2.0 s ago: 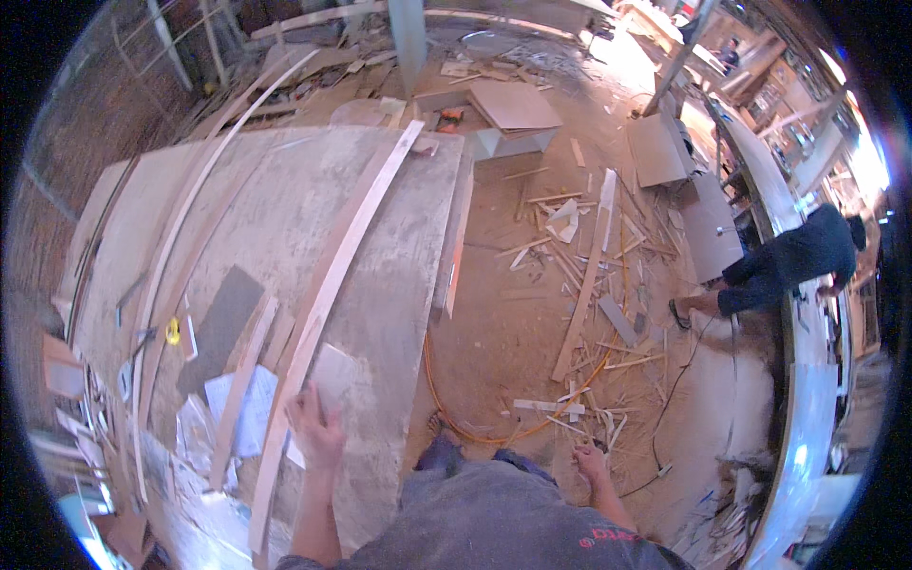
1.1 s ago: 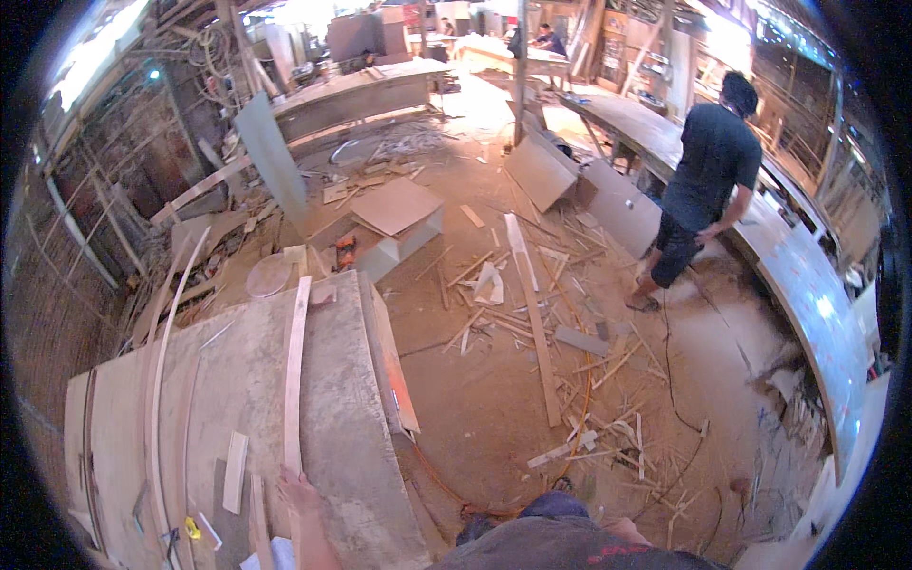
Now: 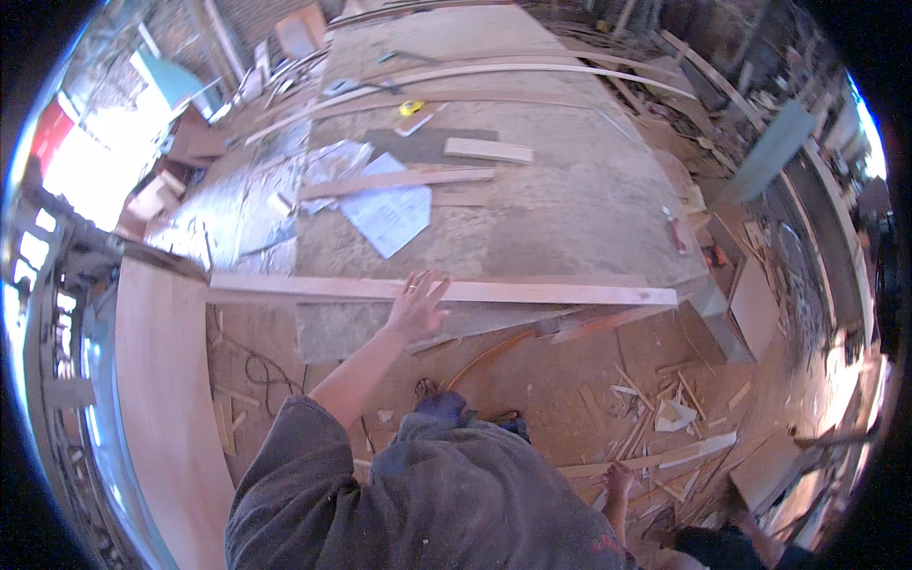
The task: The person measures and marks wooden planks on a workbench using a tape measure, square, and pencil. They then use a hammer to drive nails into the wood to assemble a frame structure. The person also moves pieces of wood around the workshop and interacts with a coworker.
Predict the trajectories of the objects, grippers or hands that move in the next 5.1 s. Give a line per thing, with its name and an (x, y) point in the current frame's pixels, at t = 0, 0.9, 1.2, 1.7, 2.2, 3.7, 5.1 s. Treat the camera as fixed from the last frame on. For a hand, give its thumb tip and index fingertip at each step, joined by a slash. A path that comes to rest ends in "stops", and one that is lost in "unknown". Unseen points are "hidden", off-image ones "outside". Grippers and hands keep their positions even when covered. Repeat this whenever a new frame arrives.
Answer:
long pale wooden plank: (442, 291) (466, 297) (471, 299) (486, 300) (519, 313) (336, 309) (303, 302)
long brown plywood strip: (385, 298) (448, 288) (437, 272) (453, 266) (524, 283) (313, 293) (291, 285)
left hand: (443, 314)/(447, 280) (375, 314)/(373, 289) (387, 322)/(384, 297) (403, 326)/(397, 293) (388, 327)/(393, 295) (336, 488)/(346, 488) (175, 361)/(177, 364)
right hand: (610, 463)/(608, 462) (522, 307)/(521, 284) (536, 306)/(534, 285) (550, 303)/(550, 288) (532, 317)/(535, 302) (337, 328)/(333, 317) (204, 323)/(209, 319)

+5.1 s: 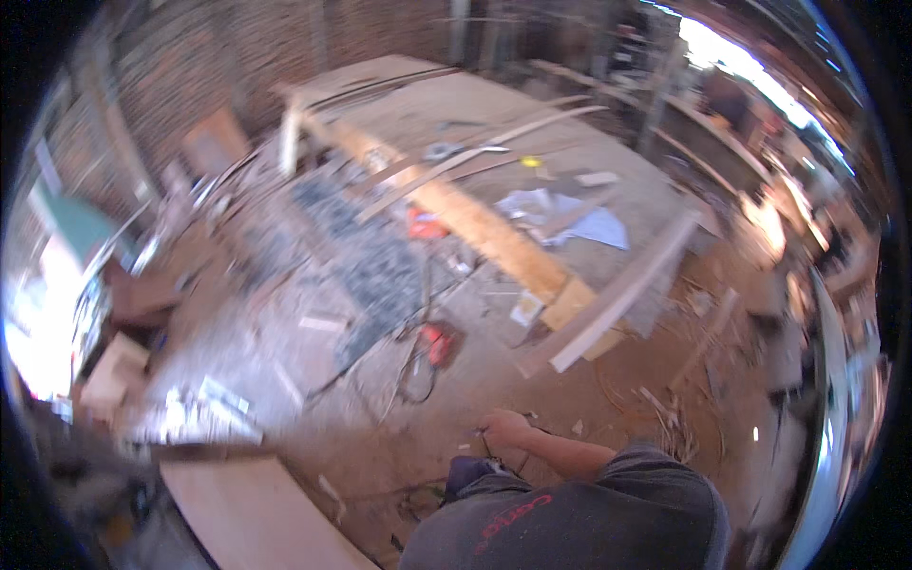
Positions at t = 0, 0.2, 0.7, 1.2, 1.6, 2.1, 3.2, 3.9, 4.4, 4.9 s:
left hand: (386, 550)/(389, 552) (317, 537)/(314, 537) (349, 404)/(352, 408) (286, 386)/(291, 388) (229, 383)/(232, 380) (212, 365)/(214, 371) (123, 337)/(125, 342) (111, 331)/(111, 336) (125, 303)/(125, 306) (163, 252)/(162, 254)
right hand: (486, 434)/(483, 429) (557, 458)/(560, 457) (495, 473)/(499, 471) (454, 413)/(459, 413) (407, 393)/(408, 389) (345, 284)/(350, 284) (202, 248)/(205, 248) (159, 279)/(162, 280) (152, 357)/(157, 360) (209, 303)/(213, 310)

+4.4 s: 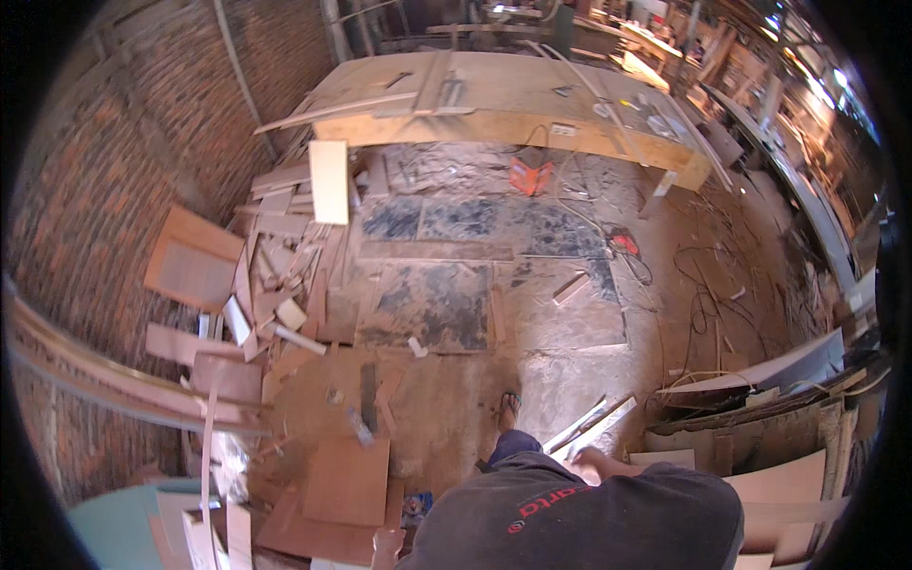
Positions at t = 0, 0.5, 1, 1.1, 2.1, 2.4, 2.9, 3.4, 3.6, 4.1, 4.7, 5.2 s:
thin pale wood strip: (336, 110) (336, 110) (336, 110) (336, 110) (336, 110) (336, 110) (348, 106) (386, 81) (401, 66) (492, 85) (496, 80) (496, 80)
T-shaped wooden saw fence: (432, 83) (432, 83) (432, 83) (432, 83) (432, 83) (432, 83) (432, 83) (432, 83) (432, 83) (432, 83) (435, 107) (434, 83)
left hand: (397, 532)/(396, 536) (406, 392)/(405, 397) (377, 317)/(377, 320) (371, 299)/(371, 302) (350, 144)/(346, 144) (354, 114)/(348, 106) (346, 108)/(346, 102) (391, 80)/(390, 81) (423, 83)/(425, 83) (381, 100)/(374, 102) (369, 123)/(368, 131) (388, 123)/(386, 130)
right hand: (565, 471)/(566, 465) (573, 334)/(577, 337) (539, 342)/(542, 346) (536, 343)/(539, 347) (501, 137)/(502, 139) (474, 180)/(476, 184) (450, 178)/(454, 183) (458, 97)/(464, 94) (458, 98)/(461, 88) (498, 121)/(510, 120) (467, 121)/(468, 128) (441, 84)/(449, 82)

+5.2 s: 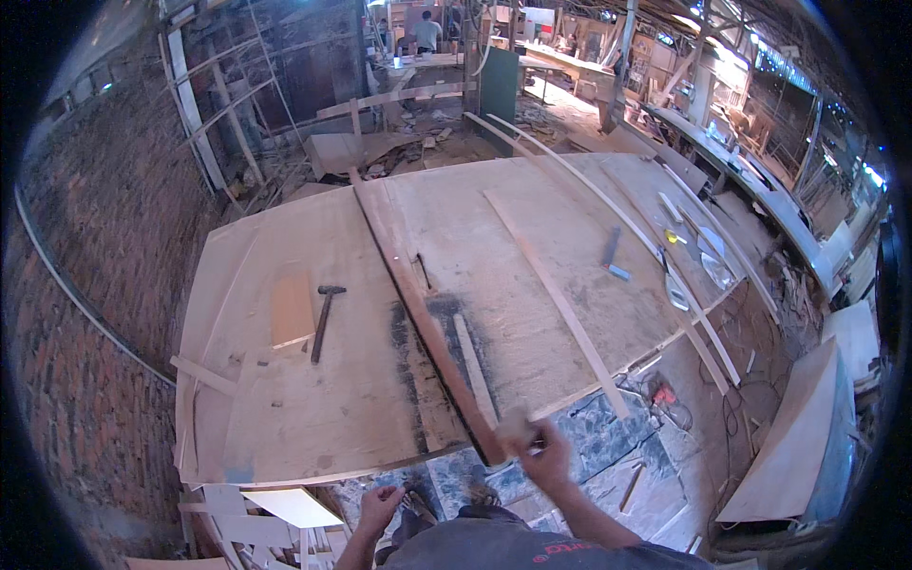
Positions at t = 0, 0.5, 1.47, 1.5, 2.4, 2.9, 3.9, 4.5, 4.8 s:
T-shaped wooden saw fence: (425, 321) (397, 333) (366, 309) (367, 307) (377, 336) (389, 375) hidden (375, 330) (354, 353)
hammer: (322, 322) (322, 322) (328, 314) (330, 314) (486, 339) (444, 394) (421, 379) (453, 365) (424, 337)
left hand: (400, 491)/(397, 492) (337, 497)/(363, 483) (337, 352)/(325, 350) (338, 352)/(328, 352) (409, 446)/(363, 442) (428, 450)/(360, 457) unknown
right hand: (516, 439)/(530, 424) (460, 485)/(451, 453) (416, 475)/(406, 446) (414, 474)/(405, 446) (479, 344)/(481, 349) (452, 399)/(446, 392) (432, 388)/(416, 375) (474, 379)/(466, 369) (443, 351)/(434, 334)

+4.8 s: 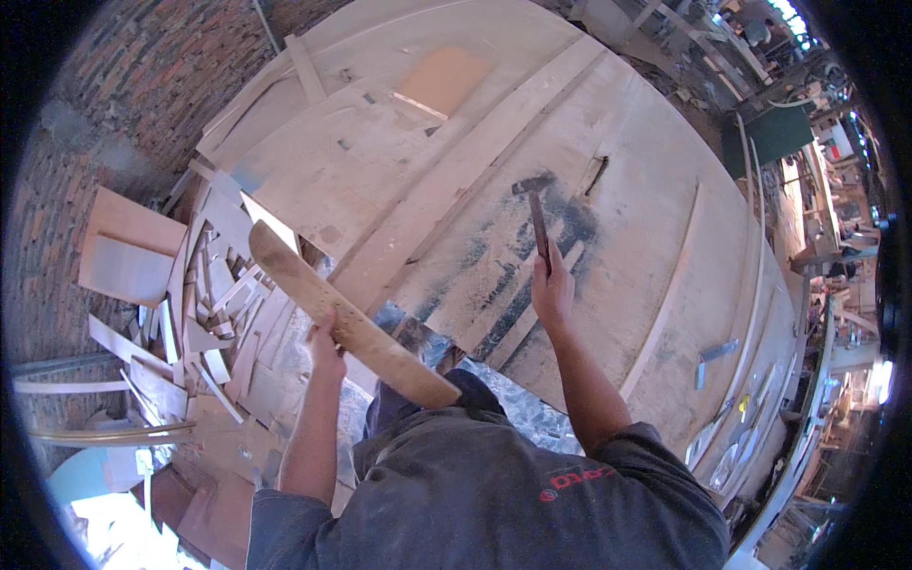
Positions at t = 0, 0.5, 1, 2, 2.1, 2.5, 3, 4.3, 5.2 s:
T-shaped wooden saw fence: (463, 168) (421, 189) (420, 187) (434, 173) (436, 173) (459, 140) (469, 89) (494, 196) (417, 138)
hammer: (540, 231) (449, 205) (446, 192) (512, 125) (509, 138) (582, 247) (601, 310) stops
left hand: (333, 313)/(332, 314) (291, 327)/(294, 327) (291, 329)/(293, 328) (287, 335)/(286, 332) (287, 333)/(285, 328) (291, 308)/(294, 297) (317, 212)/(303, 194) (310, 251)/(307, 252) (257, 213)/(252, 220)
right hand: (538, 259)/(549, 236) (466, 242)/(462, 207) (465, 233)/(460, 200) (512, 170)/(518, 142) (513, 178)/(515, 158) (571, 263)/(583, 248) (537, 317)/(561, 298) (462, 384)/(460, 387) (416, 323)/(411, 335)

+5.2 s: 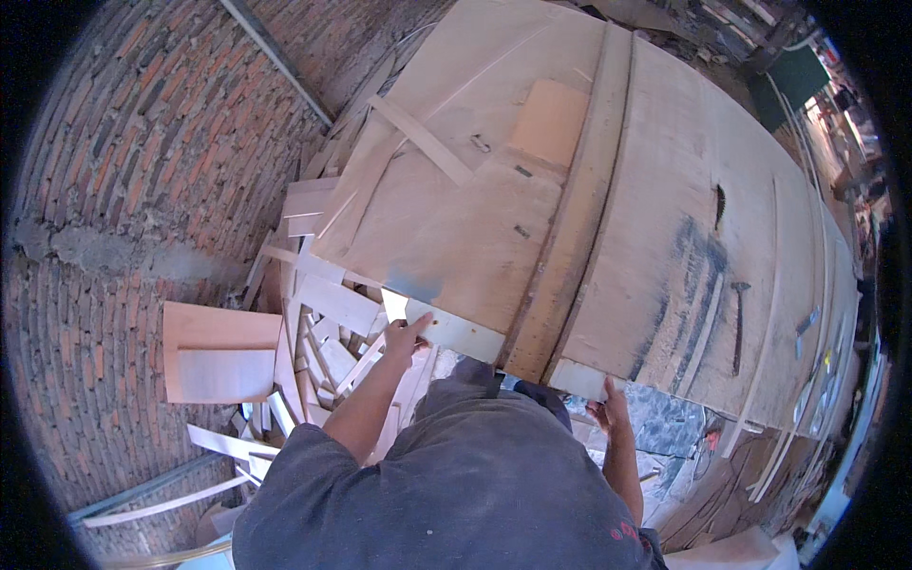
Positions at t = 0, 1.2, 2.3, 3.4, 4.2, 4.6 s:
T-shaped wooden saw fence: (580, 207) (584, 211) (572, 235) hidden hidden hidden
tapered plywood offcuts: (368, 185) (402, 196) (377, 387) outside outside outside
left hand: (422, 314)/(411, 320) (421, 233)/(372, 215) (391, 441)/(382, 424) outside outside outside
right hand: (610, 376)/(601, 385) (611, 377)/(612, 382) (604, 385)/(607, 381) outside outside outside

